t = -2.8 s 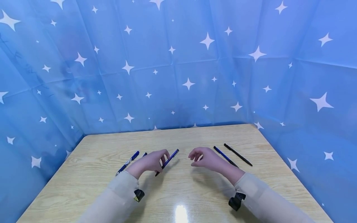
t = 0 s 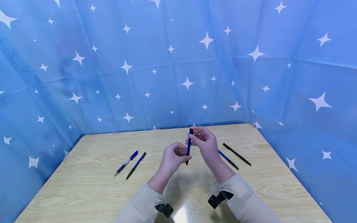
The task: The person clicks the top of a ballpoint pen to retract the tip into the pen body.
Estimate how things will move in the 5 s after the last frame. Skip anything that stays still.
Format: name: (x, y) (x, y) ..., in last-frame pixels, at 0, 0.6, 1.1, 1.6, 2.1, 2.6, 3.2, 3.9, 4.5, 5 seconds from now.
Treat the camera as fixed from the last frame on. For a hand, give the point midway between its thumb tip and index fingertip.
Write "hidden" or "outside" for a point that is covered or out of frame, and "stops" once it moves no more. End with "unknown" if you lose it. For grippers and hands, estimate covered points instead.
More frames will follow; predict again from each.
slim blue pen with black ends: (189, 147) (188, 146) (184, 147) (170, 147) (160, 156) (155, 162) (152, 165) stops
left hand: (194, 154) (192, 153) (188, 154) (174, 155) (163, 163) (158, 168) (154, 171) (151, 169) (145, 166) (142, 170)
right hand: (195, 131) (194, 130) (193, 130) (200, 139) (203, 157) (203, 167) (202, 172) (190, 166) (181, 167) (179, 168)

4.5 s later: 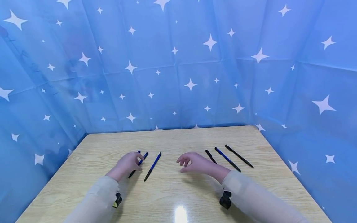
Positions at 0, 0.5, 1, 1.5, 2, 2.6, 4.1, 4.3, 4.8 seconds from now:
slim blue pen with black ends: (138, 165) (139, 165) (140, 166) (150, 159) (165, 156) (179, 156) (188, 150) stops
left hand: (147, 166) (144, 170) (143, 170) (152, 162) (167, 160) (180, 160) (194, 160) stops
right hand: (183, 167) (181, 168) (181, 163) (183, 155) (187, 146) (192, 141) (190, 136) (191, 136) (194, 135)

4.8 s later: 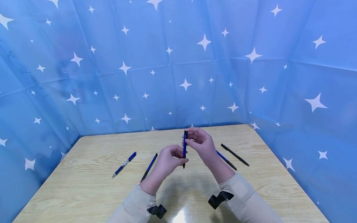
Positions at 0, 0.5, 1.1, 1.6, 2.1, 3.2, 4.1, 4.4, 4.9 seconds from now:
slim blue pen with black ends: (185, 149) (183, 148) (174, 153) (156, 153) (141, 159) (136, 167) stops
left hand: (191, 158) (188, 156) (177, 160) (159, 161) (143, 165) (137, 172) (129, 169) (128, 172) (126, 172)
right hand: (190, 135) (192, 135) (190, 141) (193, 150) (200, 162) (203, 175) (187, 171) (186, 170) (185, 167)

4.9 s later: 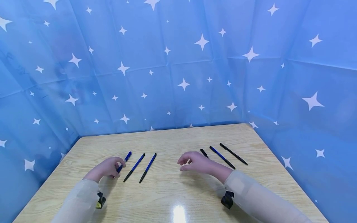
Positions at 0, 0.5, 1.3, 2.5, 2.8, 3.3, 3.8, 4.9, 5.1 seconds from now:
blue and silver click pen: (122, 165) (125, 162) (149, 153) (179, 149) (182, 148) (182, 147) (183, 147) (153, 149) (146, 150)
left hand: (125, 172) (127, 169) (150, 161) (182, 157) (185, 156) (187, 154) (187, 155) (155, 158) (147, 160)
right hand: (183, 166) (181, 162) (179, 152) (186, 133) (188, 131) (188, 129) (188, 130) (191, 143) (193, 147)

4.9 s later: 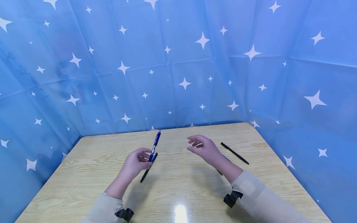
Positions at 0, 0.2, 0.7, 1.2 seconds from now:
blue and silver click pen: (154, 149) (146, 150) (129, 159) (125, 164)
left hand: (156, 158) (148, 160) (129, 168) (123, 174)
right hand: (191, 143) (194, 147) (200, 158) (201, 161)

